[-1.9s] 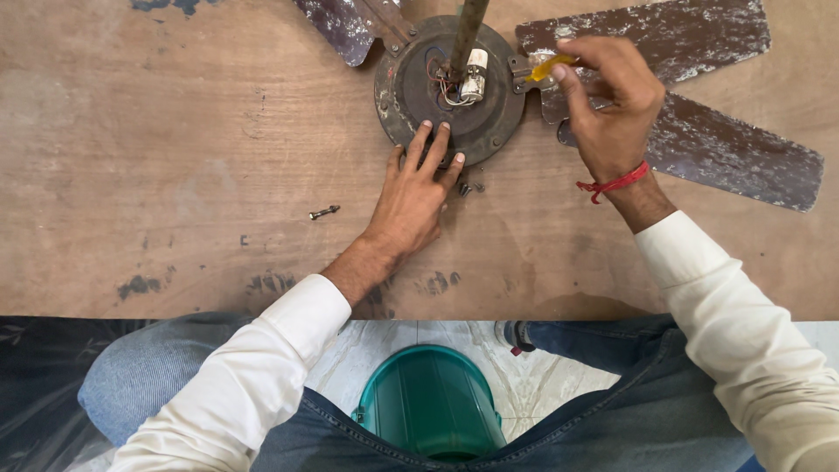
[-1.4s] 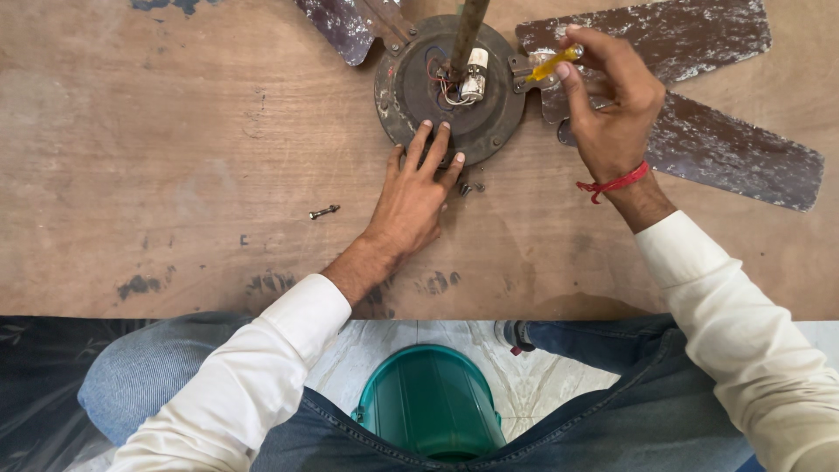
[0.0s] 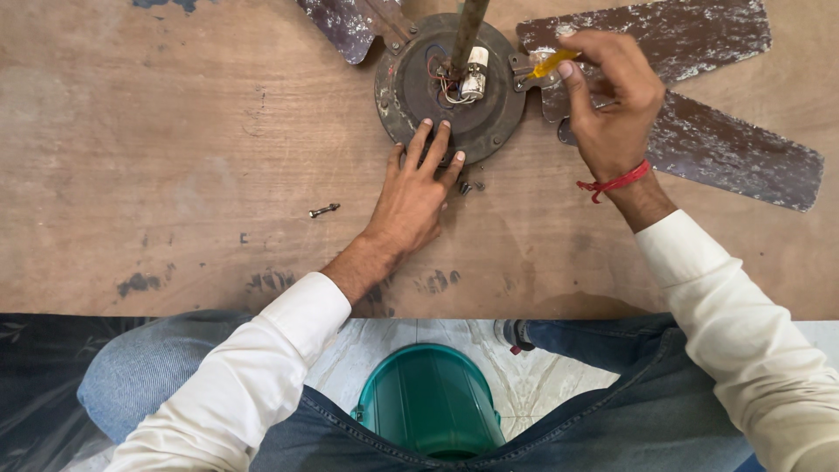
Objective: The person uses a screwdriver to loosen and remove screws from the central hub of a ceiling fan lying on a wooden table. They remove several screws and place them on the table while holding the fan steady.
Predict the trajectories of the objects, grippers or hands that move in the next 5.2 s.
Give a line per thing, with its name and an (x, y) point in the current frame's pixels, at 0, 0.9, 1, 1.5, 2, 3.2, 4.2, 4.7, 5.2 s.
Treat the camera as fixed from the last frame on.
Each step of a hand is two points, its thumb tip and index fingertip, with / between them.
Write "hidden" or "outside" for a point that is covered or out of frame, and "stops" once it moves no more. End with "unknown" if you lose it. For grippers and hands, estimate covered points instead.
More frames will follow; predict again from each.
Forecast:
yellow screwdriver: (549, 64) (567, 65) (574, 83) (571, 97) (568, 97) (540, 174) (558, 179) (573, 166) (594, 158)
worn brown fan blade: (655, 46) (655, 46) (655, 46) (655, 46) (655, 46) (655, 46) (655, 46) (653, 39) (675, 47)
small metal screw: (520, 79) (522, 79) (522, 79) (526, 78) (526, 79) (502, 188) (478, 204) stops
right hand: (568, 63)/(564, 44) (589, 59)/(587, 36) (590, 56)/(577, 31) (531, 93)/(533, 69) (530, 91)/(536, 74) (518, 191)/(515, 183) (543, 132)/(525, 123) (570, 112)/(560, 127) (606, 112)/(601, 124)

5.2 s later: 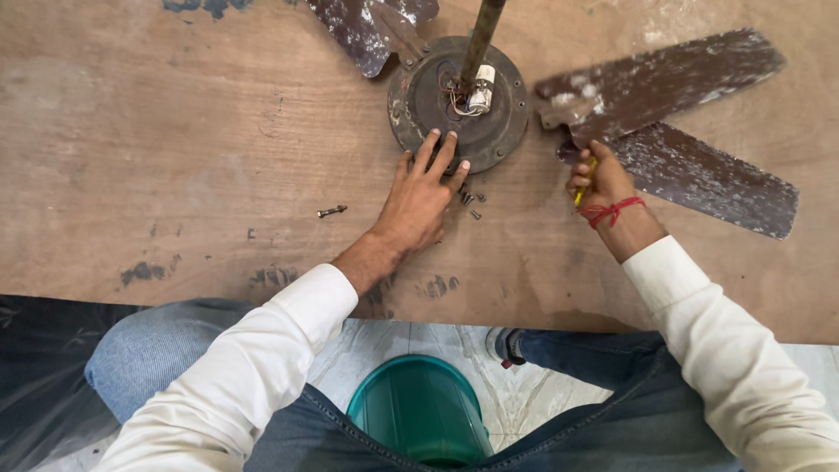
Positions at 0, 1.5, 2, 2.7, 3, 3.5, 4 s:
yellow screwdriver: (583, 184) (584, 87) (600, 79) (635, 19) (628, 33) (602, 117) (584, 98)
ceiling fan motor with downrod: (459, 106) (478, 108) (491, 109) (492, 100) (490, 100) (484, 98) (484, 98)
worn brown fan blade: (655, 87) (685, 65) stops
left hand: (435, 216)/(465, 162) (466, 212)/(472, 163) (435, 190)/(435, 143) (460, 204)/(473, 144) (456, 205)/(475, 148) (453, 208)/(473, 149) (444, 215)/(470, 151)
right hand: (594, 142)/(589, 153) (544, 60)/(547, 45) (555, 43)/(566, 40) outside (566, 3)/outside (610, 97)/(612, 73) (585, 92)/(595, 76)

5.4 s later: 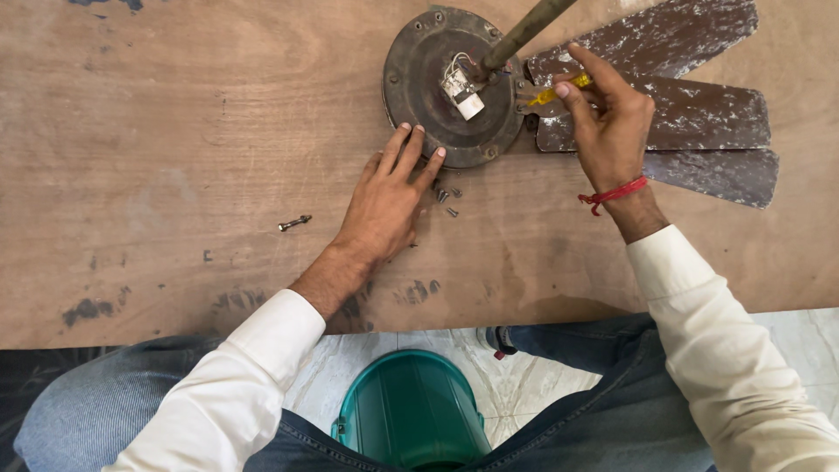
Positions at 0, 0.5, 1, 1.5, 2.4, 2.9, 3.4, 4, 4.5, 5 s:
right hand: (561, 86)/(573, 47) (557, 87)/(574, 50) (563, 85)/(562, 72) (554, 85)/(567, 45) (564, 90)/(577, 49) (569, 85)/(580, 51) (564, 76)/(573, 55) (561, 77)/(572, 58) (563, 73)/(572, 57) (569, 81)/(580, 51)

